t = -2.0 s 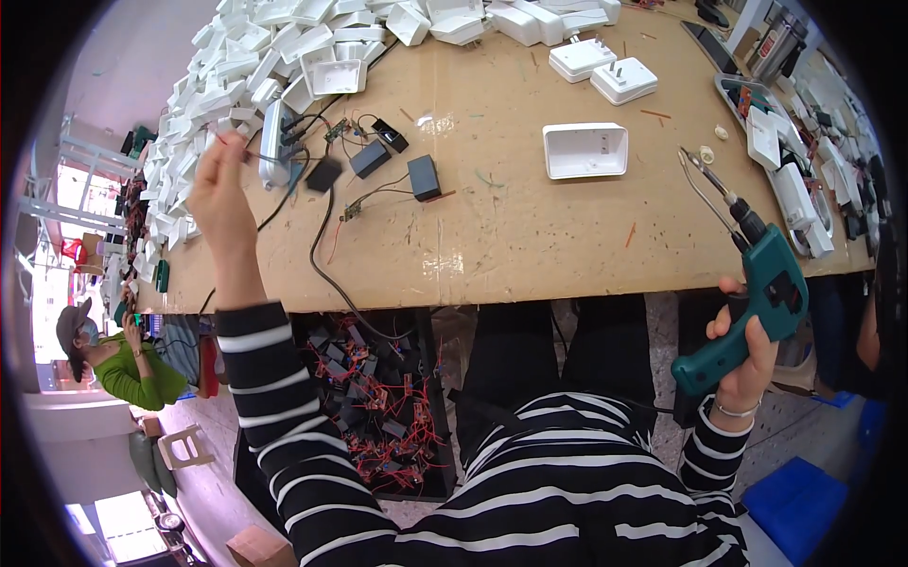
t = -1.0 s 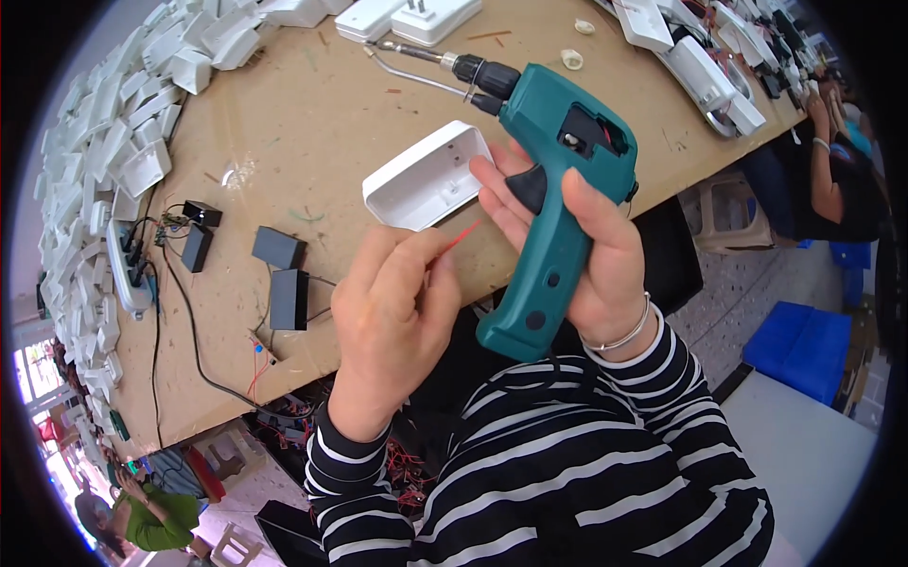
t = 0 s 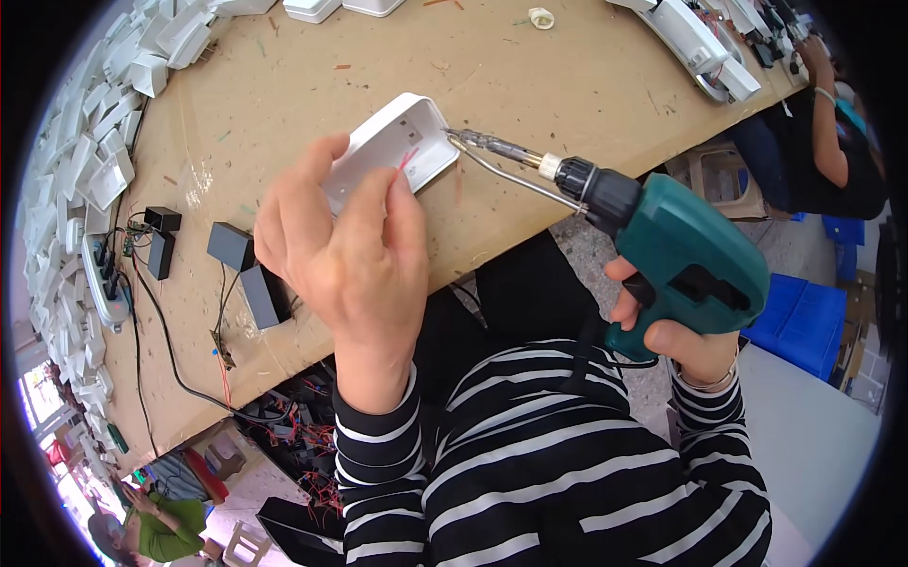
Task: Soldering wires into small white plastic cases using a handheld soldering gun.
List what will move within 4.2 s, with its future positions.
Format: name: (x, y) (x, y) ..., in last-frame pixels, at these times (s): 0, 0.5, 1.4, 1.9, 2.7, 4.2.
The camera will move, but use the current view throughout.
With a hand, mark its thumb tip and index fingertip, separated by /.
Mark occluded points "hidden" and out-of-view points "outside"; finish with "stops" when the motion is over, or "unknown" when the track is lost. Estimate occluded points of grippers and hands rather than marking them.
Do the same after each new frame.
teal soldering gun: (678, 252) (646, 247) (638, 230) stops
left hand: (391, 185)/(387, 173) (385, 170)/(383, 163) (382, 170)/(382, 158) (383, 164)/(378, 155) stops
right hand: (654, 330)/(635, 223) (611, 329)/(608, 227) unknown

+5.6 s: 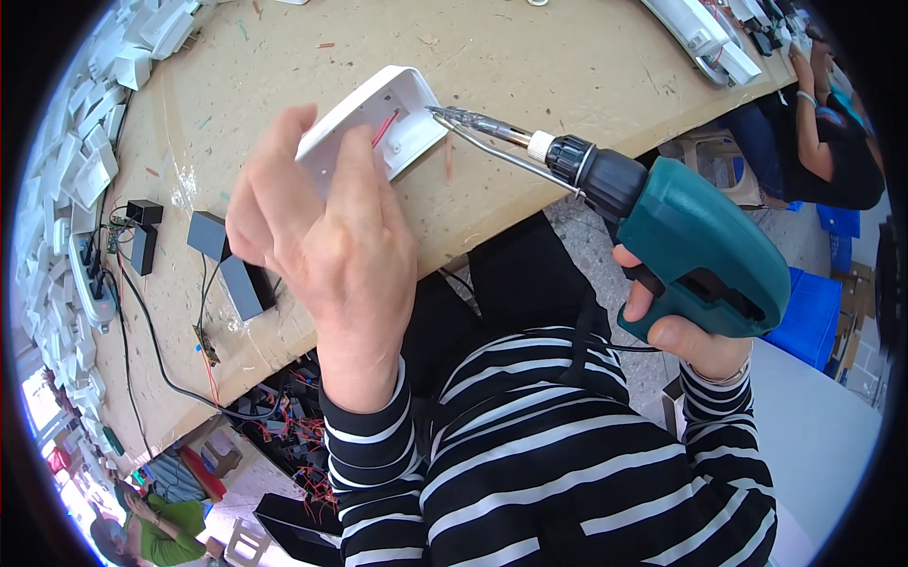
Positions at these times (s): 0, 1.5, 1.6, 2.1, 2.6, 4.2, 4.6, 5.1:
teal soldering gun: (688, 244) (648, 212) (646, 208) (638, 193) hidden (629, 186) (625, 191) (633, 190)
white plastic case: (375, 125) (386, 113) stops
left hand: (367, 159)/(364, 135) (364, 129)/(362, 135) stops
right hand: (645, 332)/(650, 209) (605, 297)/(612, 250) (601, 295)/(609, 247) (604, 286)/(599, 184) unknown

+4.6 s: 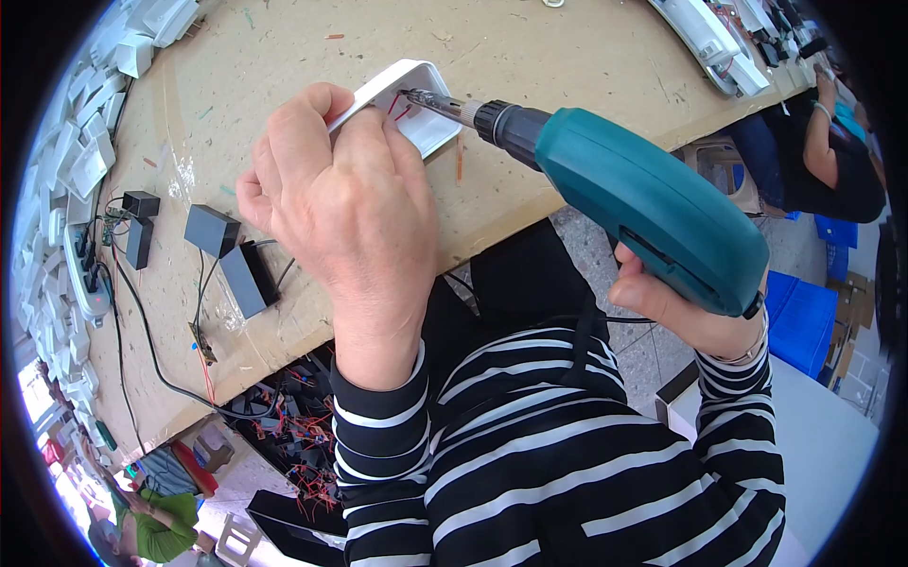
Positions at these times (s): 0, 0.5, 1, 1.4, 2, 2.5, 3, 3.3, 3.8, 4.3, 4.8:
teal soldering gun: (638, 198) (646, 198) (646, 202) (646, 217) (725, 229) (771, 182) (698, 120) (708, 137) (732, 165) (721, 160) (735, 179)
white plastic case: (400, 108) (400, 107) (401, 107) (400, 108) (390, 122) (190, 238) (301, 562) hidden hidden hidden hidden
white plastic case: hidden hidden hidden hidden hidden outside outside outside outside outside (398, 141)
left hand: (375, 125)/(373, 130) (376, 127)/(374, 133) (377, 126)/(375, 131) (375, 126)/(373, 133) (390, 150)/(356, 110) (263, 305)/(155, 236) (306, 559)/(299, 559) (245, 538)/(233, 541) outside outside (397, 156)/(376, 101)
right hand: (608, 295)/(621, 183) (608, 297)/(618, 191) (603, 295)/(614, 196) (606, 307)/(620, 202) (683, 312)/(687, 189) (773, 239)/(724, 152) (714, 172)/(645, 98) (722, 187)/(652, 114) (741, 226)/(682, 147) (734, 208)/(675, 140) (744, 237)/(686, 158)

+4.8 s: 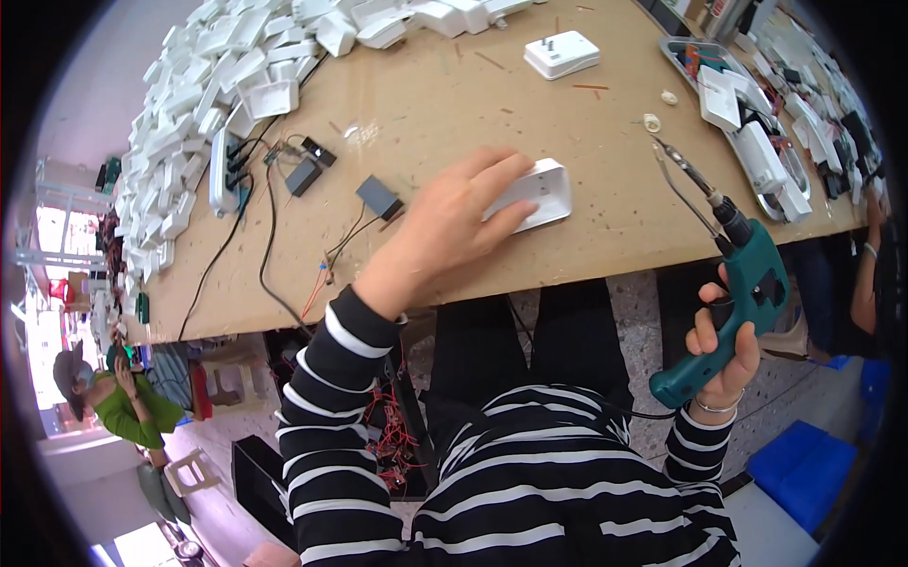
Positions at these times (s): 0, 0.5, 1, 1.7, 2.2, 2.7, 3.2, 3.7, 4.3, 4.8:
teal soldering gun: (751, 281) (738, 272) (727, 266) (693, 241) (629, 205) (618, 204) (618, 206) (610, 211) (706, 339) (671, 333)
circuit board with red wires and black box: (379, 198) (379, 198) (393, 191) (376, 195) (371, 219) (365, 249) (364, 251) (382, 256) stops
left hand: (528, 205)/(526, 166) (316, 265)/(329, 239) (414, 294)/(421, 242) (274, 181)/(290, 176) (386, 203)/(404, 186) (469, 291)/(486, 274) (473, 303)/(488, 291) (515, 245)/(516, 235) (511, 222)/(508, 210) (513, 209)/(509, 202)
right hand: (748, 325)/(719, 262) (739, 312)/(707, 251) (727, 310)/(694, 243) (705, 269)/(658, 212) (628, 211)/(600, 177) (621, 207)/(592, 177) (621, 206)/(592, 178) (609, 212)/(585, 182) (664, 393)/(674, 311) (628, 383)/(645, 313)

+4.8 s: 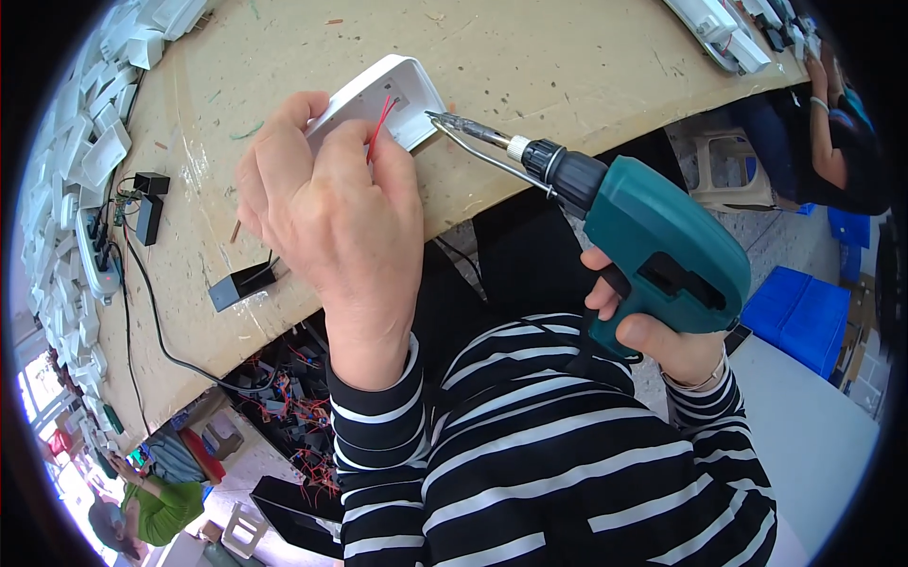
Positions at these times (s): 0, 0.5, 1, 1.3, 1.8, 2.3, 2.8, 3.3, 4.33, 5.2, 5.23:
teal soldering gun: (655, 241) (644, 235) (636, 215) (633, 202) (629, 198) (625, 198) (634, 197) (632, 200) (725, 209) (511, 72) (507, 72)
left hand: (372, 140)/(364, 131) (368, 135)/(361, 128) (373, 133)/(363, 130) (373, 131)/(360, 123) (376, 133)/(366, 132) (375, 134)/(364, 131) (371, 132)/(357, 118) (375, 135)/(364, 132) (382, 140)/(372, 126) (414, 192)/(418, 166) (416, 192)/(421, 166)
right hand: (615, 329)/(608, 218) (601, 327)/(603, 211) (594, 312)/(598, 195) (594, 304)/(599, 191) (588, 303)/(595, 208) (587, 310)/(595, 202) (593, 310)/(598, 185) (595, 313)/(599, 184) (689, 309)/(680, 162) (476, 168)/(453, 100) (475, 168)/(452, 106)

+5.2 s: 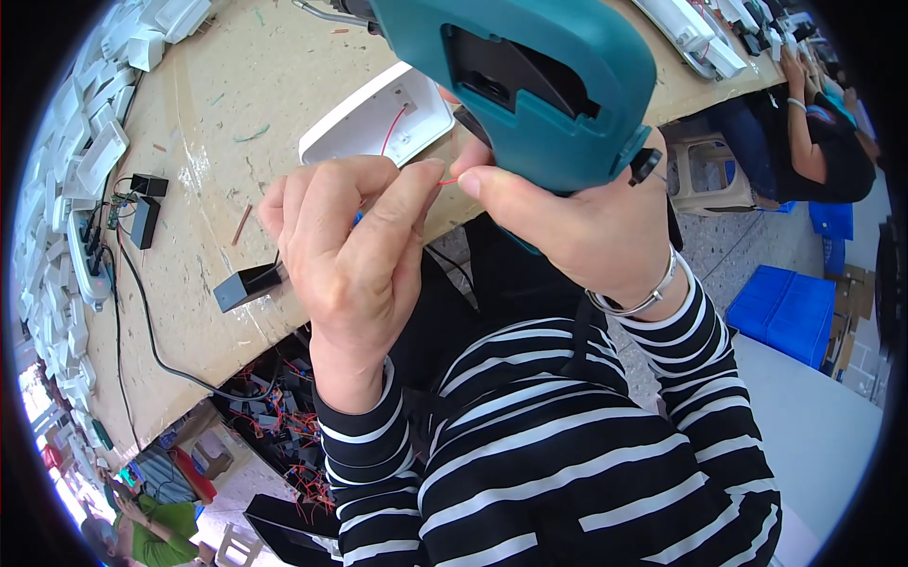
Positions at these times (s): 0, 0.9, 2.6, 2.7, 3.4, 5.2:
teal soldering gun: (514, 82) (730, 177) (620, 175) (620, 174) (618, 169) (637, 195)
white plastic case: (377, 123) (393, 113) (398, 107) stops
left hand: (424, 194)/(432, 167) (378, 137)/(371, 133) (377, 119)/(375, 121) stops
right hand: (483, 169)/(463, 112) (674, 240)/(703, 134) (600, 252)/(594, 179) (600, 251)/(594, 177) (609, 248)/(609, 158) (610, 268)/(613, 178)

